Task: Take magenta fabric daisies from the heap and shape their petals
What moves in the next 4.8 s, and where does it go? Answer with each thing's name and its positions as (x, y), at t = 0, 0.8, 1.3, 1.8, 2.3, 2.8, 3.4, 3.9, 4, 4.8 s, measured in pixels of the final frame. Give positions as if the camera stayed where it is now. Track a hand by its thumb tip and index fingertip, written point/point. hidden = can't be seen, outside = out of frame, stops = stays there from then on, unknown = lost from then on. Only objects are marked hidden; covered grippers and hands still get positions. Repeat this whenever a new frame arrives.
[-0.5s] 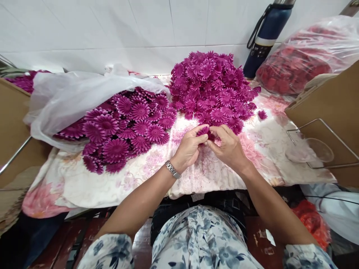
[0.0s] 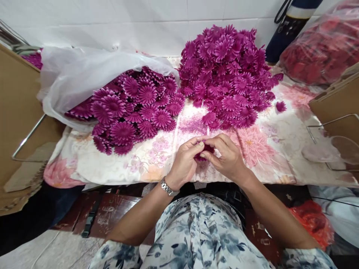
stack of magenta fabric daisies: (204, 152) (201, 145) (198, 145) (198, 150) (199, 150) (200, 151) (194, 159) (201, 152) (198, 148) (193, 140)
magenta fabric daisy: hidden hidden hidden hidden (220, 139) (218, 137) (222, 144) (224, 140) (235, 135) (221, 139)
magenta fabric daisy: hidden hidden hidden hidden hidden hidden hidden (213, 132) (206, 124) hidden
left hand: (206, 144)/(208, 138) (199, 142)/(199, 139) (202, 149)/(202, 136) (200, 148)/(201, 138) (196, 147)/(198, 138) (198, 147)/(199, 140) (196, 148)/(198, 147) (208, 136)/(203, 145) (209, 131)/(207, 134) (193, 139)/(196, 129)
right hand: (204, 151)/(205, 147) (201, 149)/(205, 138) (203, 147)/(203, 146) (206, 145)/(204, 147) (221, 133)/(222, 139) (233, 128)/(220, 142) (216, 138)/(227, 149) (222, 130)/(231, 143) (228, 124)/(234, 135) (221, 143)/(221, 144)

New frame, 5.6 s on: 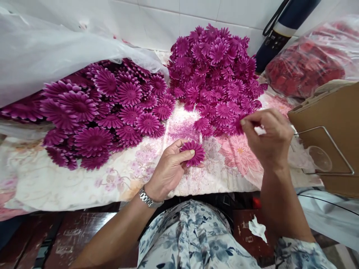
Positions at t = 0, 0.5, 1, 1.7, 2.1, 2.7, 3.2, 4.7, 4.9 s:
stack of magenta fabric daisies: (193, 153) (197, 157) (200, 156) (201, 159) (196, 157) (197, 157) (197, 153) (197, 157) (200, 149)
magenta fabric daisy: hidden hidden hidden hidden hidden (210, 137) (211, 145) hidden hidden
left hand: (197, 151)/(192, 145) (203, 156)/(196, 150) (200, 152)/(198, 148) (206, 157)/(206, 154) (203, 155)/(205, 152) (200, 154)/(202, 153) (199, 148)/(201, 140) (207, 153)/(203, 147) (203, 144)/(202, 139)
right hand: (243, 120)/(242, 122) (232, 125)/(226, 124) (221, 130)/(218, 128) (223, 130)/(222, 136) (198, 158)/(200, 159) (212, 133)/(213, 137) (211, 139)/(215, 148) (216, 131)/(213, 135) (243, 97)/(245, 89)

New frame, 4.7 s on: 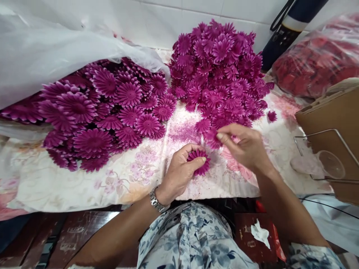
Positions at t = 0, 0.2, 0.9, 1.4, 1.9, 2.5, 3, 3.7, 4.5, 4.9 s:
stack of magenta fabric daisies: (199, 161) (202, 153) (199, 135) (200, 139) (200, 138) (200, 136) (198, 143) (199, 138) (201, 139) (201, 142)
left hand: (208, 158)/(205, 151) (205, 148)/(204, 142) (203, 142)/(206, 125) (202, 139)/(204, 127) (206, 139)/(206, 128) (198, 142)/(201, 131) (199, 138)/(205, 129) (201, 136)/(203, 126) (202, 139)/(208, 130) (202, 140)/(208, 133)
right hand: (219, 134)/(216, 138) (249, 98)/(251, 89) (201, 140)/(207, 140) (205, 135)/(205, 140) (208, 134)/(206, 140) (245, 104)/(245, 96) (199, 139)/(201, 143) (204, 132)/(205, 138) (205, 135)/(204, 132) (203, 136)/(203, 139)

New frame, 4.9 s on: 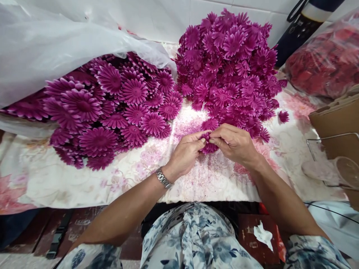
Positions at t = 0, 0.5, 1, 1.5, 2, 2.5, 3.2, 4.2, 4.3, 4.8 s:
left hand: (210, 141)/(216, 134) (211, 142)/(216, 135) (210, 142)/(215, 140) (209, 141)/(213, 140) (206, 140)/(212, 131) (208, 141)/(215, 133) (206, 137)/(212, 131) (208, 144)/(208, 131) (206, 144)/(208, 131) (206, 142)/(206, 129)
right hand: (212, 138)/(211, 141) (225, 130)/(228, 122) (213, 136)/(213, 142) (209, 140)/(209, 145) (218, 133)/(217, 136) (206, 142)/(209, 140) (215, 131)/(215, 134) (211, 133)/(211, 138) (210, 134)/(211, 139) (231, 110)/(232, 101)

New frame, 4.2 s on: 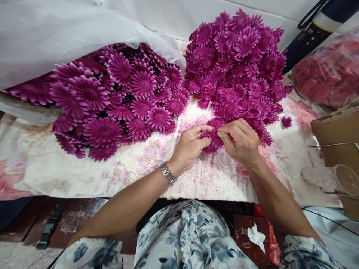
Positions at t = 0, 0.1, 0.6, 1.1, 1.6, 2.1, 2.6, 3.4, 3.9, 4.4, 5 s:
stack of magenta fabric daisies: (211, 142) (210, 142) (212, 140) (205, 145) (206, 144) (210, 147) (212, 149) (211, 151) (208, 154) (207, 146) (217, 138)
left hand: (214, 142)/(215, 130) (212, 142)/(214, 130) (212, 141)/(213, 127) (213, 140)/(213, 134) (214, 136)/(213, 136) (217, 139)/(217, 138) (221, 141)/(220, 140) (224, 142)/(221, 137) (219, 146)/(216, 147) (217, 134)/(213, 132) (217, 139)/(212, 125)
right hand: (219, 132)/(218, 136) (218, 133)/(218, 137) (240, 110)/(241, 102) (222, 133)/(224, 133) (223, 139)/(218, 127) (226, 134)/(226, 138) (224, 131)/(232, 146) (220, 132)/(222, 143) (228, 127)/(222, 129) (226, 129)/(226, 138) (308, 134)/(301, 131)

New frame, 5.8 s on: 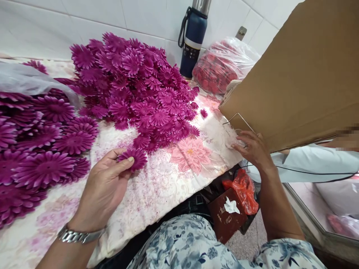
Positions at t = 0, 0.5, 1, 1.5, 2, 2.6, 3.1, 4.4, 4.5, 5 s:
stack of magenta fabric daisies: (134, 158) (134, 162) (134, 162) (121, 162) (121, 162) (123, 166) (132, 168) (125, 166) (125, 165) (115, 164)
left hand: (136, 159)/(128, 151) (136, 160)/(131, 152) (135, 156)/(133, 151) (96, 151)/(131, 147) (94, 153)/(120, 147) (124, 155)/(130, 149) (142, 165)/(143, 151) (133, 160)/(137, 153) (133, 160)/(137, 153) (125, 157)/(131, 152)
right hand: (233, 144)/(236, 139) (233, 144)/(236, 144) (237, 144)/(240, 140) (128, 206)/(120, 183) (115, 207)/(115, 175) (138, 163)/(135, 157) (144, 159)/(145, 164) (130, 160)/(136, 162) (131, 156)/(135, 159) (127, 151)/(129, 155)

